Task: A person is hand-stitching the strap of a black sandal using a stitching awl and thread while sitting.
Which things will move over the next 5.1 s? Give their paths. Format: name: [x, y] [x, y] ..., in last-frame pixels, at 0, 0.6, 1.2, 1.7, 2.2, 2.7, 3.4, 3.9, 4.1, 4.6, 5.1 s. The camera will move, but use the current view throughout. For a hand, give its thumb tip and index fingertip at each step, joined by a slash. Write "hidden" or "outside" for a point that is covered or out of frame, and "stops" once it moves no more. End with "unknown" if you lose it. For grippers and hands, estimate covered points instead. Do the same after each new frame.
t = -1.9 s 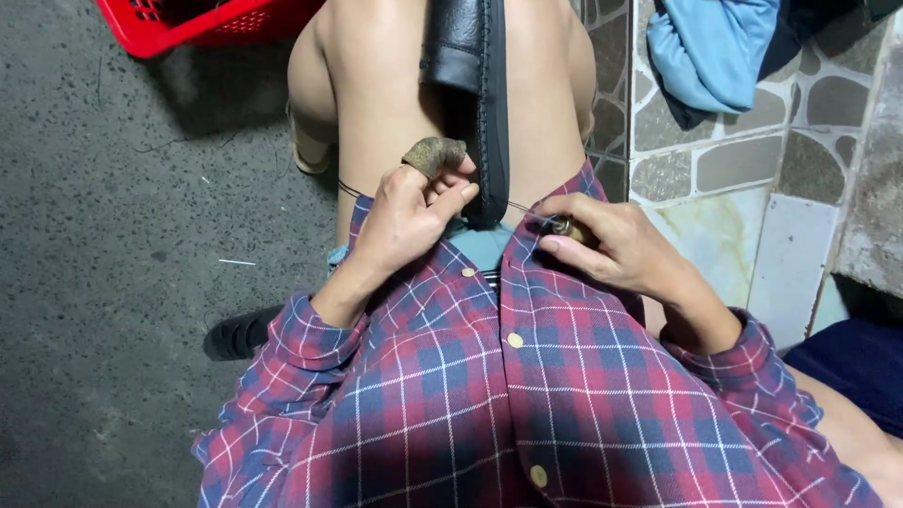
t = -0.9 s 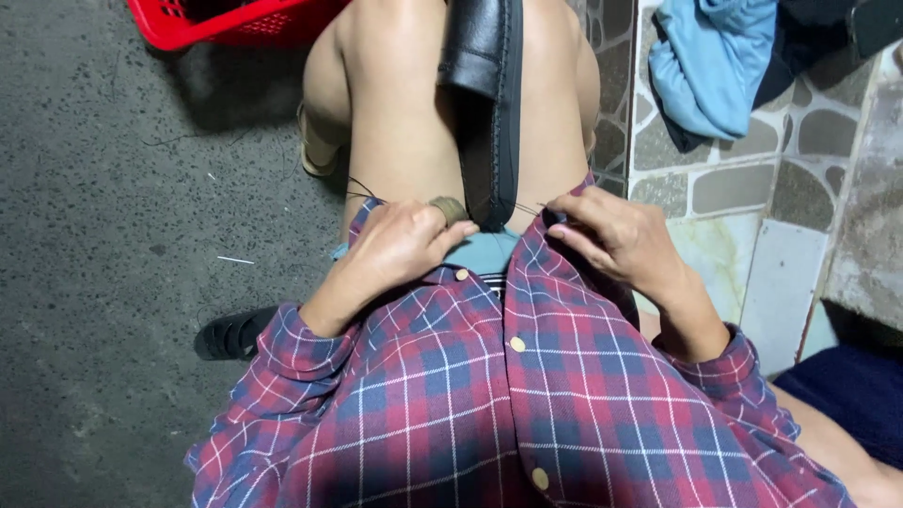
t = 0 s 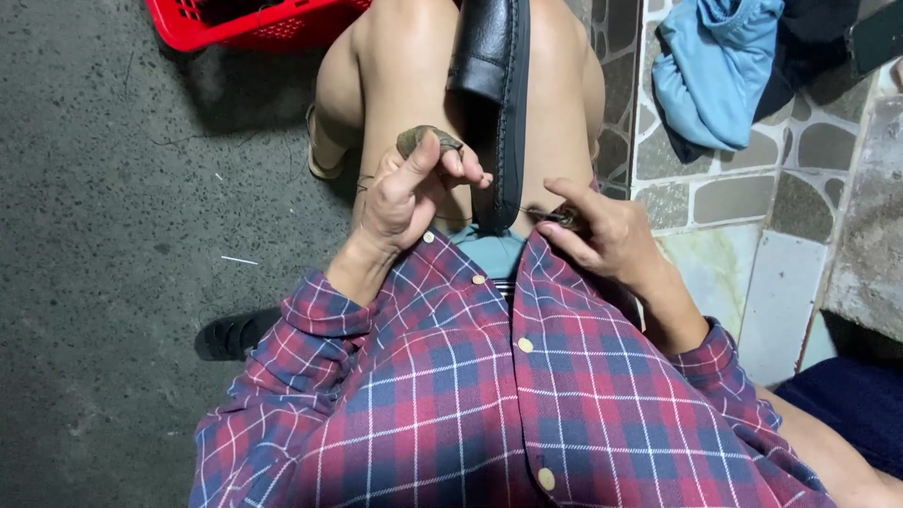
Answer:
wooden-handled stitching awl: [564, 219] [578, 211] [558, 221] [573, 217] [556, 223] [529, 248] [613, 208] [664, 183] [644, 185] [668, 203] [575, 180]
dark stitching thread: [531, 212] [530, 211] [531, 214] [535, 210] [531, 216] [510, 234] [544, 210] [547, 202] [546, 204] [550, 205] [534, 206]
left hand: [429, 133]/[459, 171] [416, 123]/[449, 158] [511, 91]/[513, 127] [514, 70]/[516, 112] [570, 84]/[546, 124] [619, 80]/[548, 98] [500, 113]/[503, 110] [480, 209]/[486, 193] [480, 207]/[484, 194] [477, 214]/[479, 200] [477, 220]/[485, 193]
right hand: [547, 228]/[548, 186] [552, 220]/[557, 169] [538, 228]/[541, 180] [549, 225]/[560, 176] [530, 225]/[529, 179] [500, 242]/[502, 237] [859, 300]/[899, 291] [644, 169]/[697, 104] [613, 189]/[639, 126] [651, 222]/[665, 167] [542, 191]/[547, 167]

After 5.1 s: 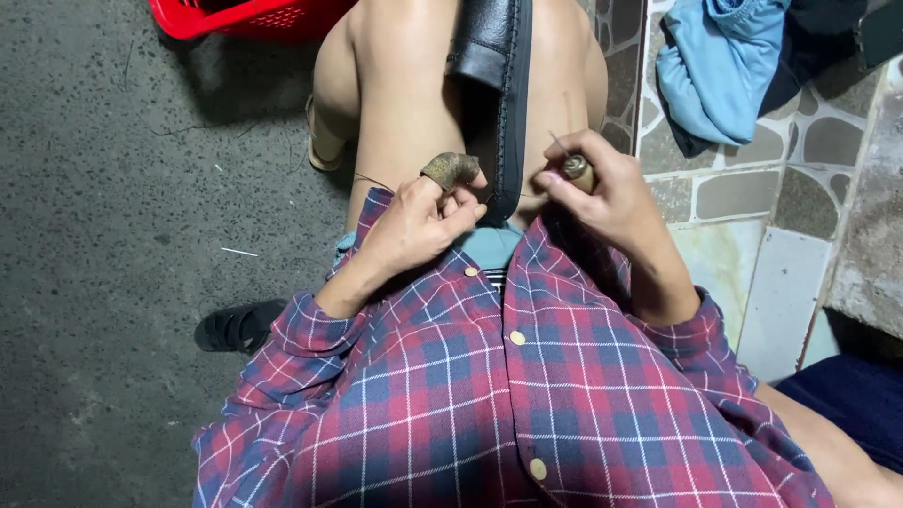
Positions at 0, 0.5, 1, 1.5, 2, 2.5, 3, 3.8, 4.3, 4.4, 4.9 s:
wooden-handled stitching awl: [576, 169] [553, 184] [573, 191] [591, 205] [640, 191] [622, 189] [536, 200] [562, 205] [660, 192] [666, 188] [574, 199]
dark stitching thread: [533, 196] [527, 181] [527, 203] [534, 209] [551, 193] [547, 197] [525, 172] [538, 167] [465, 183] [458, 190] [448, 193]
left hand: [476, 209]/[484, 182] [497, 187]/[508, 160] [501, 168]/[505, 139] [522, 174]/[530, 137] [553, 137]/[537, 112] [549, 129]/[546, 101] [462, 188]/[478, 139] [496, 227]/[504, 183] [398, 171]/[385, 161] [362, 158]/[353, 151] [252, 140]/[255, 140]
right hand: [542, 180]/[547, 155] [519, 197]/[524, 170] [535, 202]/[538, 192] [546, 218]/[553, 201] [617, 203]/[630, 168] [582, 193]/[588, 183] [496, 216]/[504, 183] [510, 218]/[517, 195] [605, 199]/[625, 160] [611, 189]/[631, 151] [529, 209]/[535, 172]

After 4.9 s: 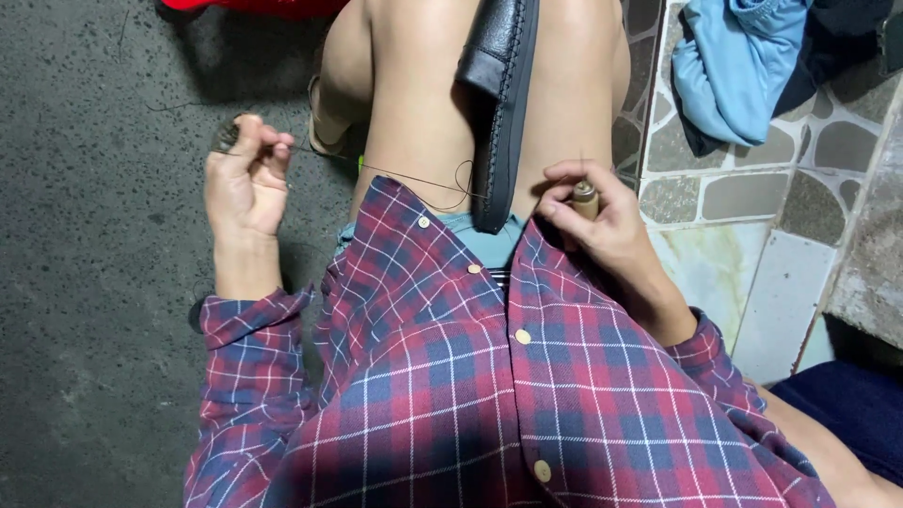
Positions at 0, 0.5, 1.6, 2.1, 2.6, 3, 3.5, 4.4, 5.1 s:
wooden-handled stitching awl: [584, 199] [575, 196] [565, 193] [658, 142] [663, 136] [661, 139] [644, 134] [649, 134] [651, 150]
dark stitching thread: [454, 186] [453, 188] [518, 205] [546, 175] [549, 170] [549, 173] [564, 166] [566, 165] [579, 144]
left hand: [251, 123]/[254, 123] [231, 150]/[197, 97] [479, 212]/[459, 209] [478, 210]/[455, 209] [471, 195]/[459, 196] [474, 199]/[459, 200] [475, 215]/[458, 231] [491, 219]/[469, 229] [498, 241]/[483, 224]
right hand: [538, 207]/[545, 169] [536, 205]/[538, 183] [541, 219]/[533, 201] [608, 152]/[614, 144] [618, 131]/[630, 136] [618, 132]/[629, 142] [601, 141]/[607, 134] [608, 134]/[617, 132] [626, 144]/[628, 131]

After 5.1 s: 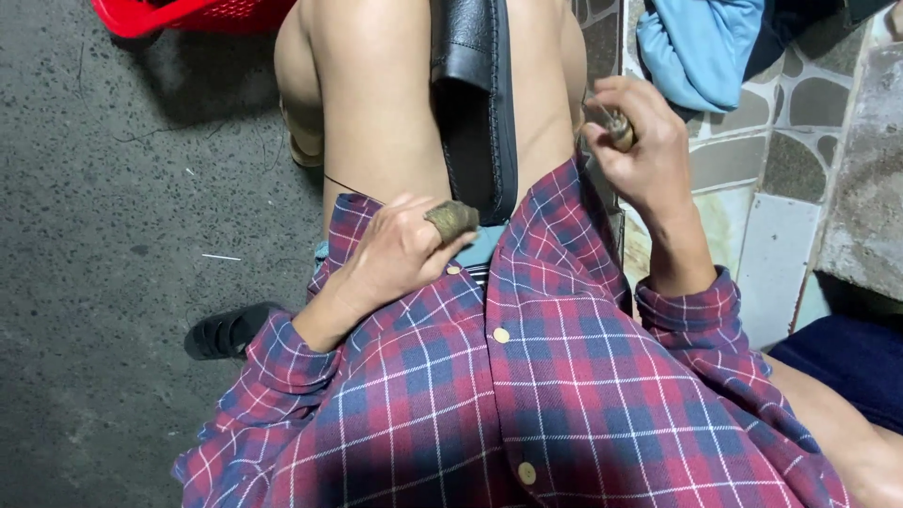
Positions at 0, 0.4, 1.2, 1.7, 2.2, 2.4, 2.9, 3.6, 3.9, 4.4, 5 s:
wooden-handled stitching awl: [618, 128] [565, 185] [570, 169] [578, 158] [575, 161] [575, 160] [618, 169] [541, 235] [575, 177] [582, 185] [559, 196]
dark stitching thread: [543, 130] [540, 122] [514, 201] [515, 199] [523, 193] [525, 202] [358, 204] [357, 191] [526, 163] [551, 143] [551, 143]
left hand: [474, 237]/[457, 221] [488, 252]/[466, 247] [496, 251]/[486, 232] [497, 251]/[489, 236] [489, 244]/[484, 231] [484, 250]/[486, 239] [482, 244]/[482, 244] [517, 127]/[517, 113] [478, 179]/[464, 128] [522, 225]/[508, 127] [520, 216]/[524, 123]
right hand: [593, 124]/[593, 111] [529, 183]/[525, 155] [534, 187]/[536, 178] [534, 180]/[535, 170] [529, 185]/[536, 175] [521, 199]/[524, 189] [557, 184]/[559, 149] [521, 227]/[506, 206] [547, 178]/[555, 170] [548, 192]/[551, 173] [574, 195]/[550, 173]

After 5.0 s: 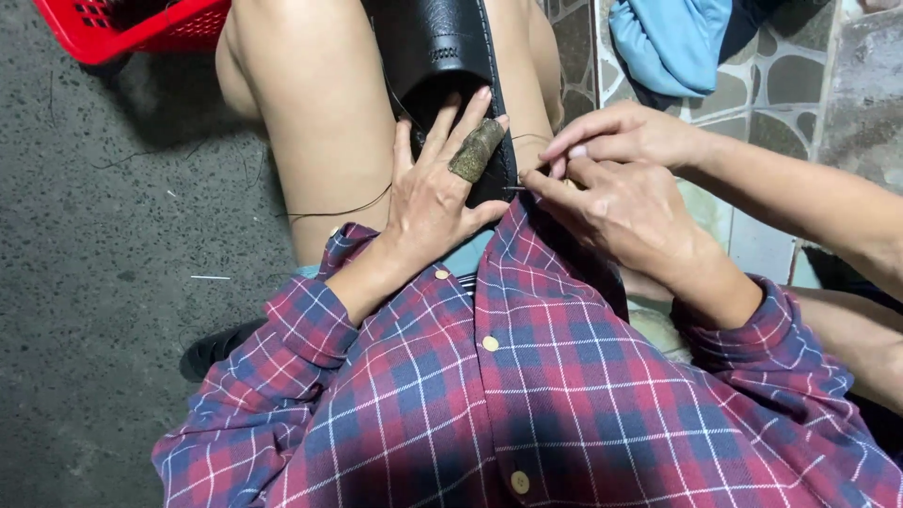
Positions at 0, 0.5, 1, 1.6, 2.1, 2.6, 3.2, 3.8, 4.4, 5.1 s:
wooden-handled stitching awl: [543, 189] [546, 203] [542, 214] [538, 221] [537, 215] [538, 219] [535, 220] [567, 187] [555, 156] [546, 179]
dark stitching thread: [528, 137] [528, 137] [528, 137] [528, 137] [528, 137] [528, 137] [528, 137] [528, 137] [514, 163] [513, 179]
left hand: [507, 212]/[502, 117] [509, 214]/[497, 119] [511, 213]/[495, 119] [504, 217]/[491, 122] [500, 219]/[495, 124] [503, 219]/[494, 125] [503, 215]/[483, 124] [494, 216]/[481, 123] [470, 212]/[459, 203] [511, 121]/[481, 101]
right hand: [558, 187]/[532, 166] [568, 213]/[540, 180] [556, 232]/[534, 205] [551, 237]/[527, 208] [546, 236]/[521, 210] [544, 236]/[519, 213] [535, 193]/[503, 208] [532, 206]/[528, 167] [541, 167]/[535, 137] [508, 185]/[519, 177]

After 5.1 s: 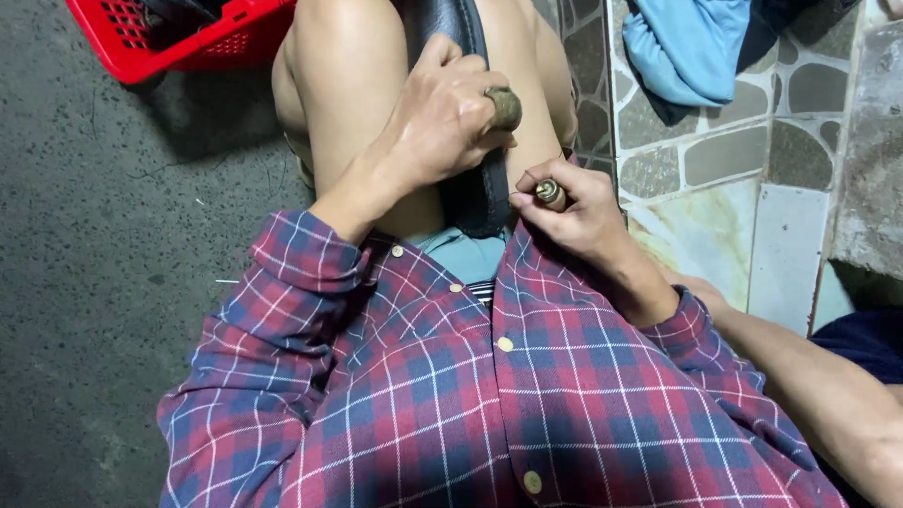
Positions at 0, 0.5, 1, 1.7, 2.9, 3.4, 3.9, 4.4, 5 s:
wooden-handled stitching awl: [550, 193] [556, 203] [565, 199] [556, 217] [563, 196] [570, 202] [548, 187] [543, 186] [536, 187]
dark stitching thread: [514, 195] [523, 201] [520, 206] [508, 217] [522, 221] [512, 231] [551, 163] stops
left hand: [516, 137]/[486, 118] [517, 126]/[490, 115] [521, 128]/[492, 114] [520, 124]/[491, 112] [450, 194]/[454, 180] [498, 241]/[468, 158] [519, 208]/[492, 130] [520, 210]/[496, 127] [518, 216]/[494, 130]
right hand: [513, 199]/[523, 191] [526, 210]/[527, 203] [522, 213]/[522, 209] [512, 225]/[510, 218] [530, 213]/[528, 211] [525, 233]/[516, 215] [564, 211]/[539, 181] [559, 209]/[531, 176] [562, 192]/[526, 171]

